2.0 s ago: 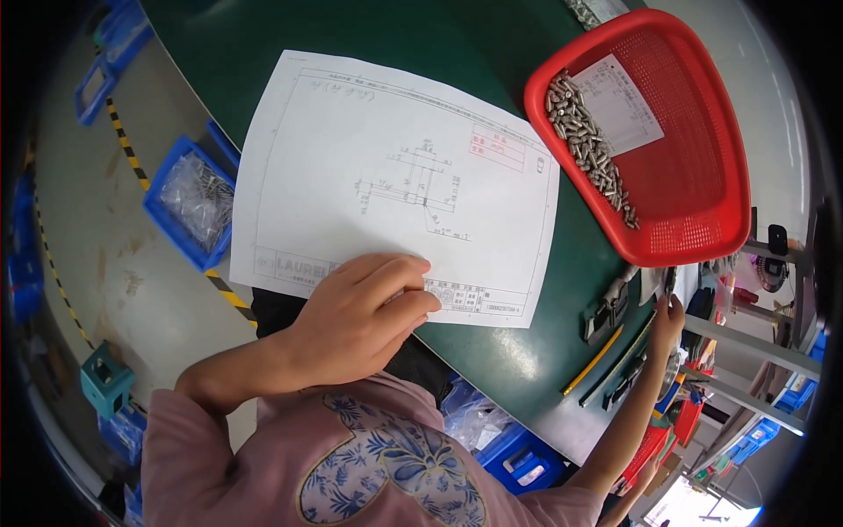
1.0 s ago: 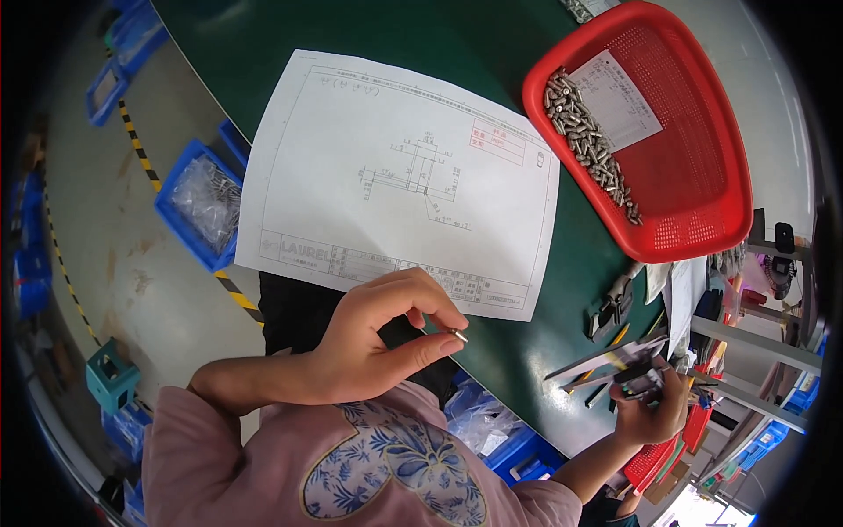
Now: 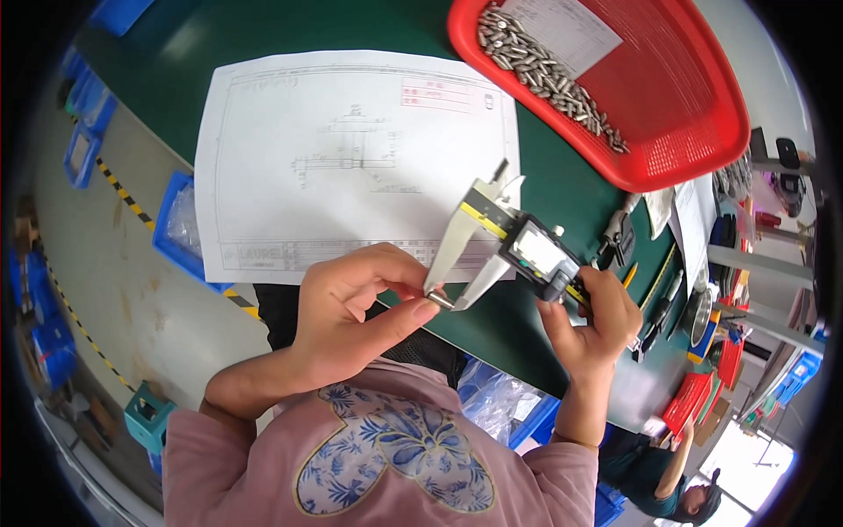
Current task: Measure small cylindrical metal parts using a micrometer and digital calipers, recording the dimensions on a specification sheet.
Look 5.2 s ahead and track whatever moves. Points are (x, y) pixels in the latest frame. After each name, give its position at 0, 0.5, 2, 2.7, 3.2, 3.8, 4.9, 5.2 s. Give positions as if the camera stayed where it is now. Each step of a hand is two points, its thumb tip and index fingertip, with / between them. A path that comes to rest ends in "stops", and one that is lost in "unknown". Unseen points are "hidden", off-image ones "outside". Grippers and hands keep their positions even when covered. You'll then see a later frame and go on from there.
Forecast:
digital calipers: (537, 252) (511, 252) (575, 248) (603, 231) (571, 237) (558, 235) (617, 224) (603, 225)
handful of small metal pins: (441, 300) (424, 294) hidden (505, 162) (492, 247) (478, 241) (522, 137) (537, 205)
left hand: (424, 309)/(431, 288) (417, 304)/(420, 275) (484, 108)/(487, 100) (506, 164)/(505, 150) (484, 263)/(488, 239) (488, 264)/(494, 231) (527, 147)/(531, 134) (539, 221)/(536, 200)
right hand: (538, 292)/(576, 277) (530, 295)/(567, 278) (578, 291)/(604, 276) (592, 276)/(617, 267) (569, 282)/(599, 271) (562, 282)/(596, 281) (605, 267)/(629, 263) (595, 268)/(620, 265)

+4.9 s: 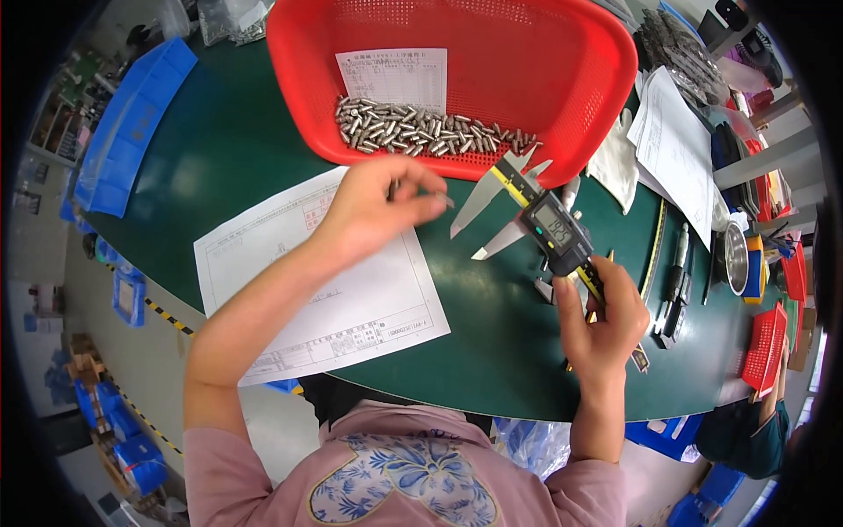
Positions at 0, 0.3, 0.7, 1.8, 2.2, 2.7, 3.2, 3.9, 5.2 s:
digital calipers: (555, 229) (536, 240) (532, 243) (523, 243) (513, 241) (545, 231) (510, 270) (518, 262) (487, 278)
handful of small metal pins: (421, 196) (431, 264) (430, 272) (416, 274) (423, 269) (421, 261) (384, 309) (400, 322) (398, 317)
left hand: (429, 203)/(430, 188) (434, 279)/(433, 257) (431, 288)/(431, 265) (427, 296)/(435, 266) (405, 261)/(442, 248) (424, 273)/(433, 258) (391, 320)/(401, 298) (410, 334)/(409, 306) (393, 334)/(409, 295)
right hand: (558, 280)/(586, 264) (544, 288)/(573, 272) (539, 292)/(575, 280) (534, 293)/(575, 282) (531, 289)/(566, 270) (550, 282)/(580, 262) (530, 306)/(578, 297) (523, 312)/(559, 280) (511, 315)/(541, 277)

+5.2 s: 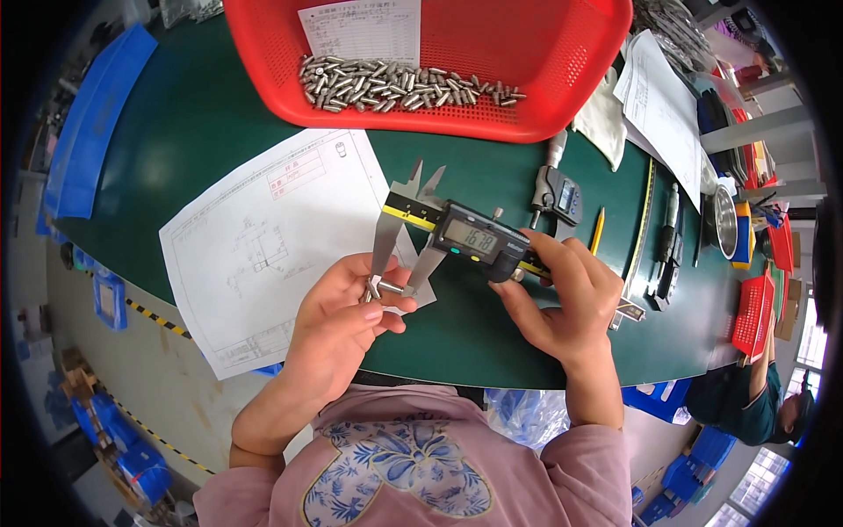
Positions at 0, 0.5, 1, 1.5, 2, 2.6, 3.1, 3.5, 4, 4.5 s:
digital calipers: (474, 238) (565, 184) (552, 188) (552, 187) (529, 202) (503, 206) (499, 207) (711, 176) (608, 113) (618, 130)
handful of small metal pins: (379, 287) (393, 258) (407, 228) (421, 199) (417, 228) (388, 244) (395, 255) (241, 212) (177, 193) (202, 122)
left hand: (375, 307)/(390, 263) (362, 128)/(368, 129) (387, 77)/(392, 64) (416, 193)/(427, 182) (415, 235)/(427, 221) (354, 225)/(402, 211) (368, 235)/(413, 224) (223, 202)/(250, 178) (165, 175)/(177, 158) (194, 96)/(201, 93)
right hand: (503, 278)/(534, 236) (567, 236)/(602, 189) (559, 238)/(592, 191) (556, 239)/(588, 191) (533, 252)/(565, 223) (517, 258)/(554, 241) (516, 259)/(542, 228) (690, 202)/(692, 235) (612, 130)/(627, 141) (641, 180)/(641, 164)

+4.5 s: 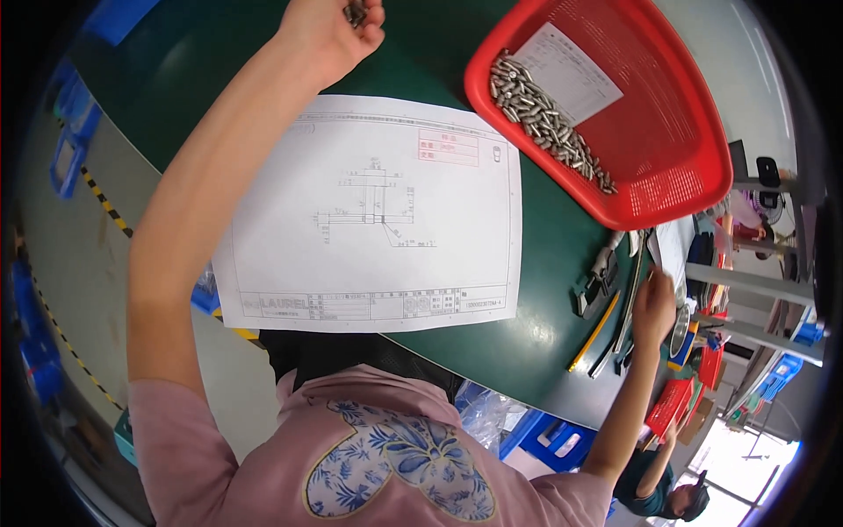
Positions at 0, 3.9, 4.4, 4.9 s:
yellow pencil: (595, 331) (500, 230) (506, 235) (511, 235)
right hand: (646, 281)/(650, 270) (434, 203)/(468, 209) (435, 204)/(470, 211) (440, 201)/(475, 207)

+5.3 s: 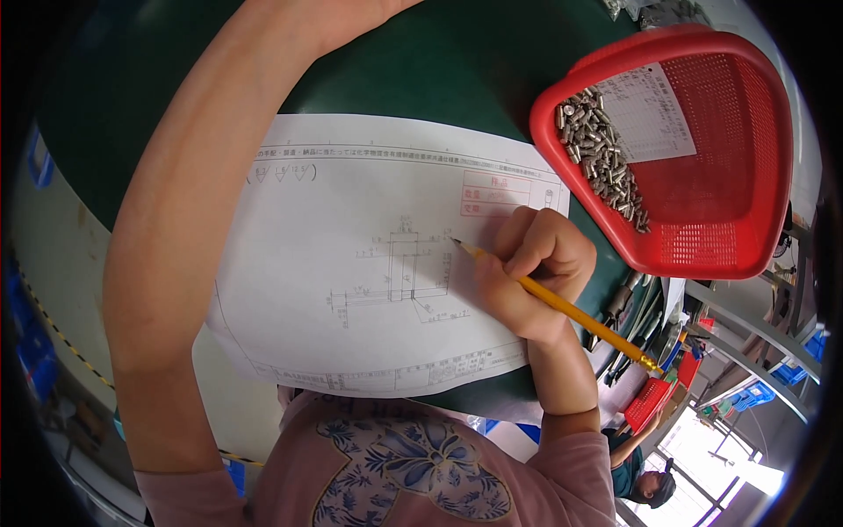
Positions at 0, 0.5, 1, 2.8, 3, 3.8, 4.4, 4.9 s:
yellow pencil: (560, 304) (574, 316) (543, 312) (530, 326) (529, 327) (531, 327) (533, 327) (528, 333)
handful of small metal pins: hidden outside (367, 173) (349, 373) stops
left hand: outside outside (375, 136)/(387, 108) (352, 395)/(370, 367) stops
right hand: (482, 261)/(523, 275) (580, 287)/(593, 281) (632, 303)/(639, 294) (456, 286)/(499, 302) (453, 286)/(496, 301) unknown

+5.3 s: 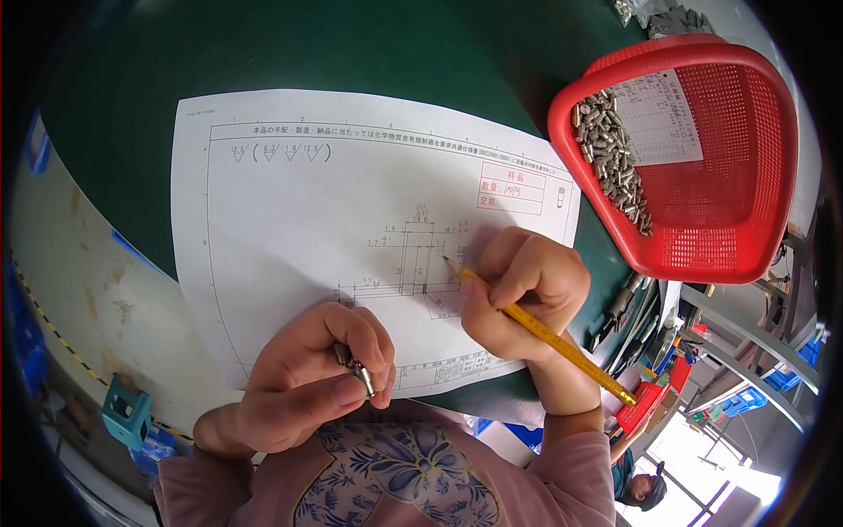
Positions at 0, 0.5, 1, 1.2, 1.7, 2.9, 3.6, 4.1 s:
digital calipers: hidden hidden (670, 259) (652, 272) (710, 322) (601, 361) (596, 355) (595, 353)
yellow pencil: (540, 331) (574, 318) (567, 323) stops
handful of small metal pins: (356, 366) (357, 364) (356, 332) (426, 348) (450, 370) (516, 380) (515, 381) (505, 368)
left hand: (354, 393)/(370, 364) (355, 384)/(372, 354) (357, 340)/(365, 290) (431, 361)/(444, 330) (462, 375)/(466, 360) (524, 389)/(529, 365) (522, 392)/(530, 363) (502, 383)/(519, 344)
right hand: (465, 284)/(507, 301) (501, 267)/(536, 281) (631, 291)/(641, 280) (635, 285)/(647, 273) (689, 340)/(687, 338) (576, 368)/(615, 353) (572, 364)/(605, 357) (566, 362)/(601, 359)

